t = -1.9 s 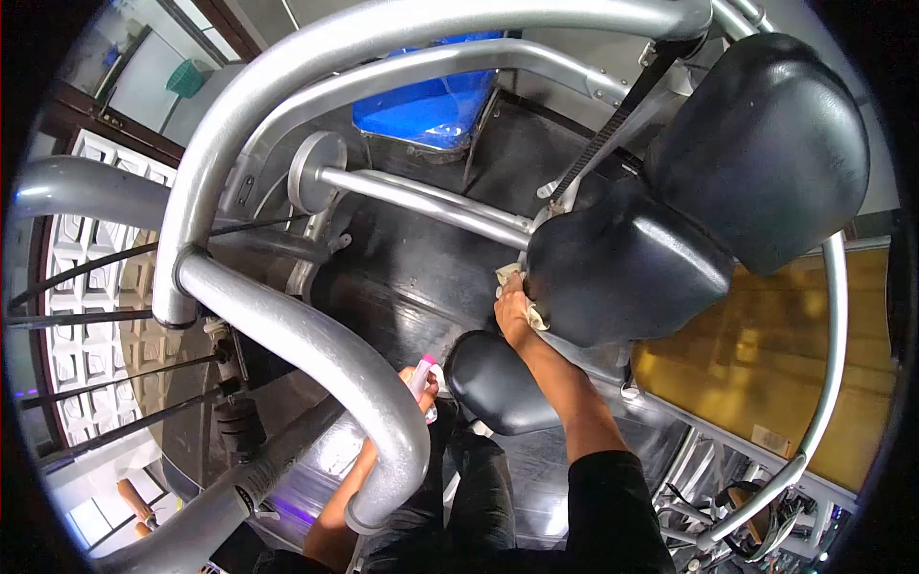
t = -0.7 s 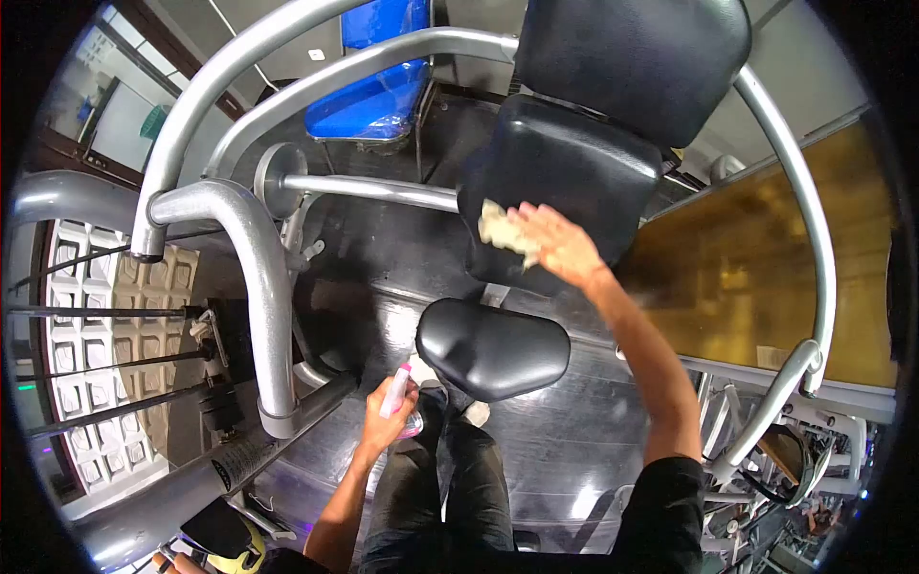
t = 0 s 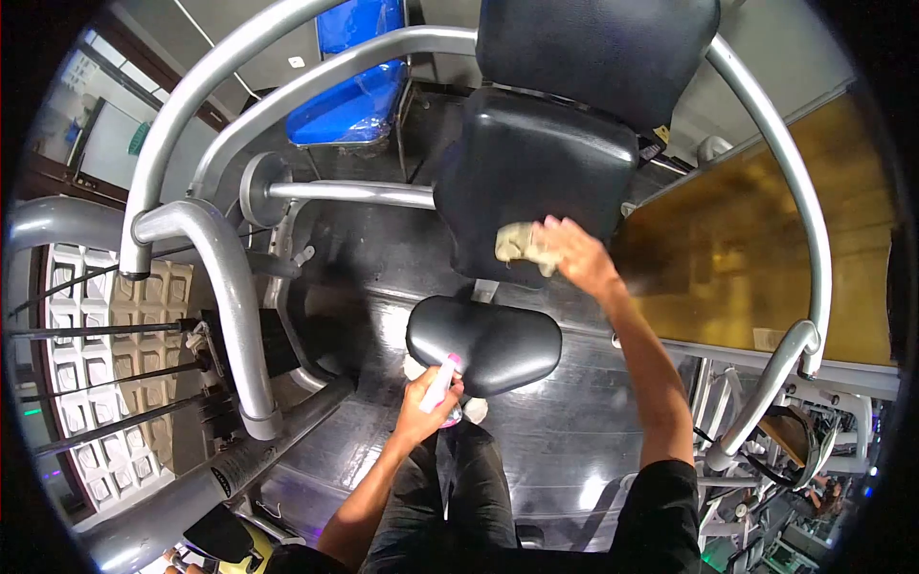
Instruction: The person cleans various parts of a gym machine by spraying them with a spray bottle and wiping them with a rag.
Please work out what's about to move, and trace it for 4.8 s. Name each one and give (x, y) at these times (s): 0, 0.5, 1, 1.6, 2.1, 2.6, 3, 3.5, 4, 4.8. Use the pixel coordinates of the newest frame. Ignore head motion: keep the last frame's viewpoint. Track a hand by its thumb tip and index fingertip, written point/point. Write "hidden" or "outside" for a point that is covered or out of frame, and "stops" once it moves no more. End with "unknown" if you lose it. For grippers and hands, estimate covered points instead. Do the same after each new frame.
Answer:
beige rag: (524, 245) (558, 254) (587, 196) (516, 281) (521, 271) (532, 287) (460, 272) (589, 325) (544, 437) (466, 351)
clear spray bottle with pink nozzle: (442, 390) (450, 393) (448, 398) (434, 396) (429, 387) (422, 390) (423, 401) (445, 415) (452, 416) (432, 406)
left hand: (459, 388)/(457, 381) (468, 390)/(466, 384) (467, 391)/(463, 385) (452, 390)/(449, 384) (447, 382)/(443, 377) (438, 386)/(435, 380) (437, 396)/(435, 389) (458, 410)/(454, 405) (467, 406)/(464, 402) (445, 400)/(442, 396)
right hand: (559, 255)/(538, 235) (567, 277)/(561, 259) (588, 244)/(586, 218) (490, 270)/(523, 268) (550, 272)/(542, 261) (528, 278)/(540, 275) (453, 268)/(446, 264) (596, 336)/(591, 323) (559, 427)/(547, 421) (450, 372)/(448, 362)

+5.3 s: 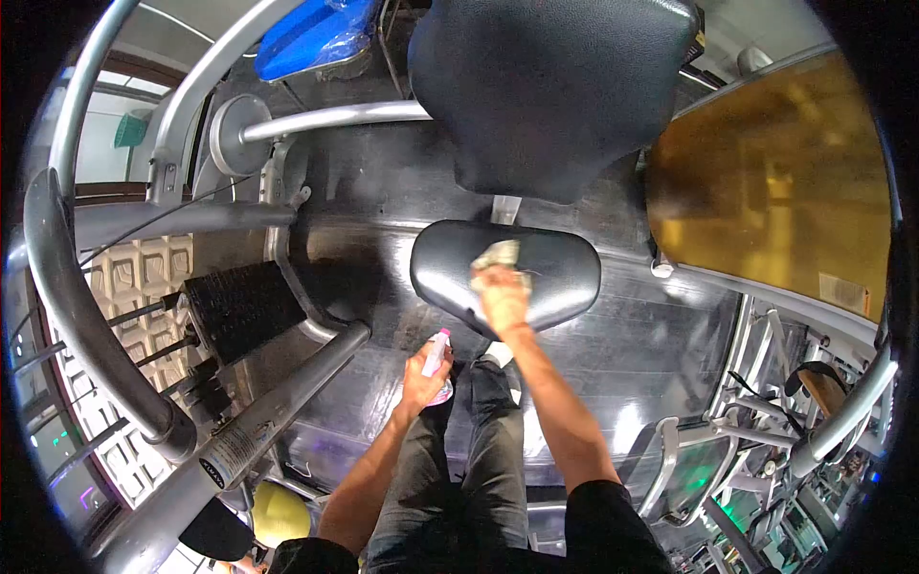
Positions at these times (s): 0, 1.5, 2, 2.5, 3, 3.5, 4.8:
beige rag: (497, 264) (426, 241) (597, 267) (455, 268) (439, 306) (604, 303) (611, 307)
clear spray bottle with pink nozzle: (437, 366) (428, 364) (444, 367) (423, 379) (409, 398) (413, 403) (393, 426)
left hand: (446, 360)/(446, 353) (438, 359)/(435, 354) (454, 367)/(453, 358) (432, 379)/(430, 371) (418, 392)/(416, 387) (424, 397)/(421, 392) (401, 417)/(398, 414)
right hand: (487, 289)/(484, 279) (426, 259)/(420, 250) (587, 299)/(589, 272) (470, 289)/(459, 269) (442, 327)/(434, 315) (598, 304)/(608, 286) (622, 306)/(621, 293)

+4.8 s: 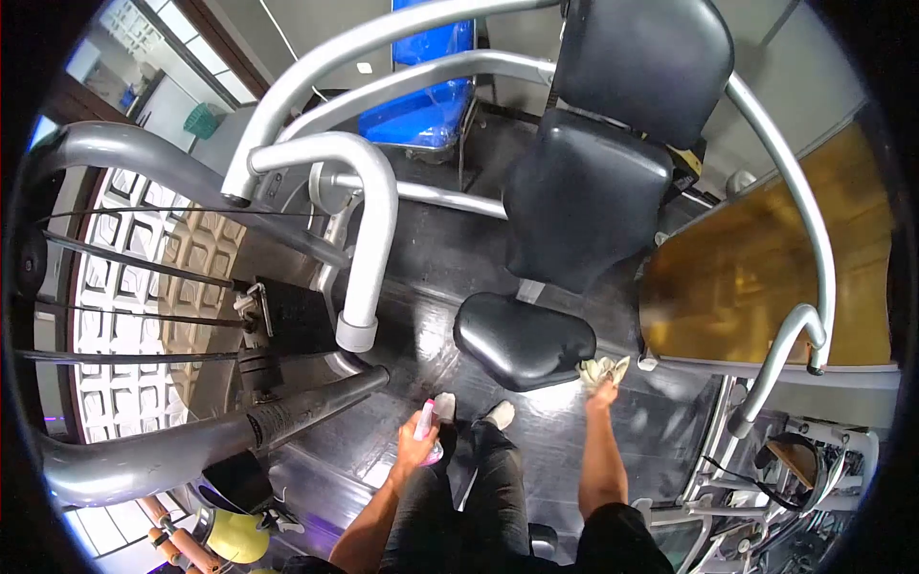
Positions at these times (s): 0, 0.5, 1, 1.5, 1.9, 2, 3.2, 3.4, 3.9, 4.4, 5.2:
beige rag: (602, 373) (567, 429) (754, 406) (759, 398) (840, 427) (844, 428) hidden hidden hidden hidden hidden
clear spray bottle with pink nozzle: (427, 430) (454, 439) (570, 466) (673, 459) (773, 504) (781, 493) hidden hidden hidden hidden hidden
left hand: (435, 424)/(433, 422) (466, 431)/(466, 425) (594, 460)/(601, 439) (694, 461)/(700, 448) (779, 504)/(797, 473) (787, 494)/(803, 459) unknown
right hand: (610, 372)/(610, 364) (597, 418)/(577, 410) (717, 444)/(748, 417) (744, 438)/(760, 404) (807, 489)/(832, 456) (815, 486)/(842, 450) unknown

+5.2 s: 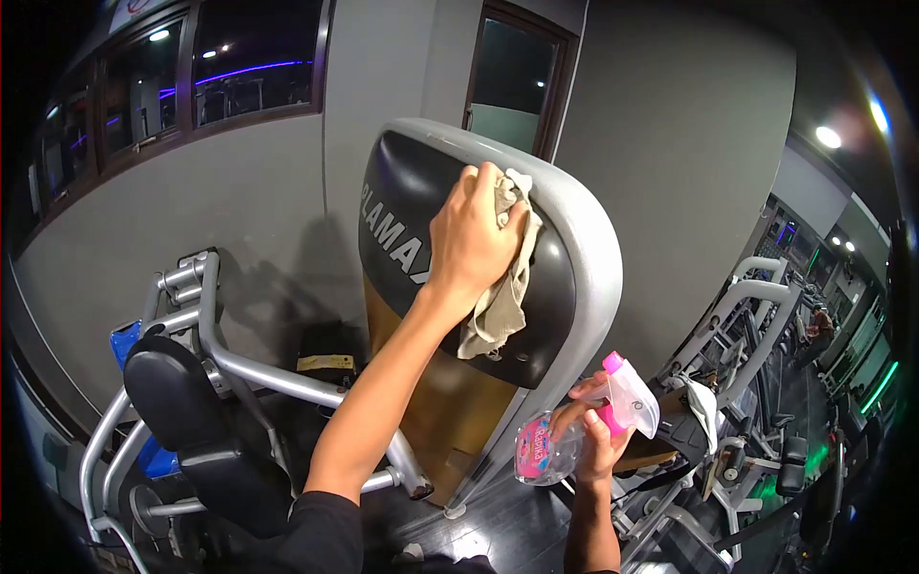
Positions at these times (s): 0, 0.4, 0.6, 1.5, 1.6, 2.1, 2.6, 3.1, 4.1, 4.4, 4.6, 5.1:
beige rag: (505, 268) (525, 285) (517, 247) (515, 251) (512, 257) (545, 245) (541, 259) (526, 348) (503, 372) (504, 367) (497, 382) (507, 374)
clear spray bottle with pink nozzle: (582, 425) (561, 432) (561, 431) (562, 432) (555, 430) (539, 428) (541, 427) (580, 437) (591, 457) (590, 457) (583, 457) (576, 452)
left hand: (528, 219)/(505, 196) (542, 247)/(525, 213) (535, 218)/(516, 177) (524, 248)/(501, 200) (531, 261)/(505, 212) (548, 238)/(540, 209) (545, 250)/(529, 224) (525, 368)/(530, 362) (509, 382)/(515, 360) (507, 382)/(511, 361) (504, 392)/(502, 375) (519, 384)/(524, 366)
right hand: (587, 416)/(598, 370) (565, 422)/(570, 379) (567, 420)/(573, 378) (566, 420)/(574, 384) (561, 417)/(567, 382) (545, 420)/(546, 385) (551, 417)/(545, 393) (581, 428)/(586, 397) (582, 450)/(596, 423) (584, 449)/(598, 422) (575, 450)/(589, 422) (565, 448)/(577, 419)

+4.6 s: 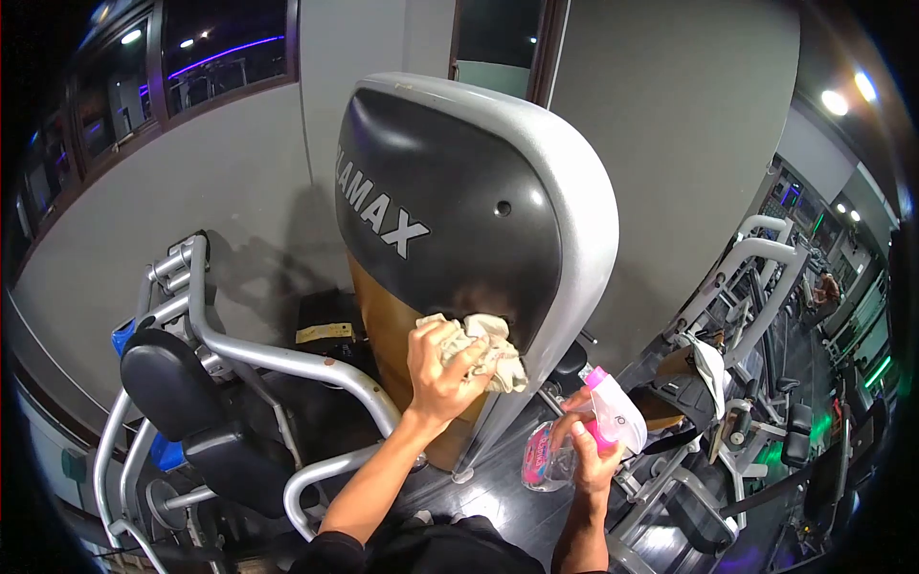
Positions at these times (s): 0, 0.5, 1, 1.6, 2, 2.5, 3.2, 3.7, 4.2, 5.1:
beige rag: (482, 349) (493, 339) (531, 340) (561, 179) (589, 290) (573, 309) (563, 334) (585, 324) (457, 208) (432, 163)
clear spray bottle with pink nozzle: (579, 433) (571, 427) (614, 393) (644, 290) (655, 357) (662, 400) (649, 421) (651, 410) (630, 384) (551, 360)
left hand: (491, 358)/(486, 341) (508, 350)/(511, 330) (544, 350)/(545, 334) (571, 149)/(545, 137) (608, 291)/(612, 285) (594, 330)/(599, 320) (570, 373)/(574, 364) (590, 344)/(594, 349) (462, 198)/(441, 185) (422, 139)/(406, 136)
right hand: (569, 425)/(586, 393) (559, 422)/(573, 389) (592, 376)/(597, 352) (622, 257)/(605, 230) (643, 326)/(643, 299) (662, 378)/(665, 353) (650, 405)/(652, 377) (653, 395)/(652, 368) (629, 380)/(633, 341) (542, 344)/(546, 319)

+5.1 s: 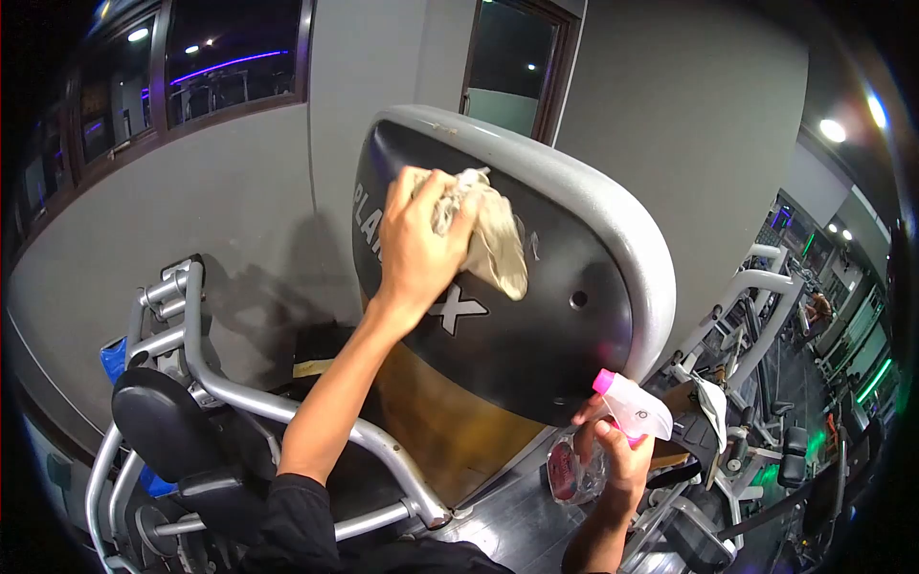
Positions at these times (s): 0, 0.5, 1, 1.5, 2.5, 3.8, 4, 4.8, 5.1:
beige rag: (485, 230) (511, 271) (459, 247) (448, 235) (486, 255) (489, 219) (448, 164) (417, 185) (467, 271)
clear spray bottle with pink nozzle: (603, 439) (602, 439) (620, 413) (593, 368) (543, 293) (511, 370) (513, 367) (510, 371) (506, 372)
left hand: (477, 201)/(456, 195) (509, 250)/(493, 230) (461, 224)/(445, 208) (445, 212)/(431, 198) (490, 248)/(490, 225) (493, 213)/(485, 190) (438, 145)/(425, 134) (416, 173)/(407, 159) (469, 276)/(467, 249)
right hand: (596, 425)/(597, 398) (590, 424)/(589, 404) (606, 405)/(617, 364) (570, 344)/(580, 298) (509, 221)/(525, 243) (510, 350)/(530, 314) (505, 353)/(525, 319) (516, 364)/(536, 335) (511, 357)/(544, 325)

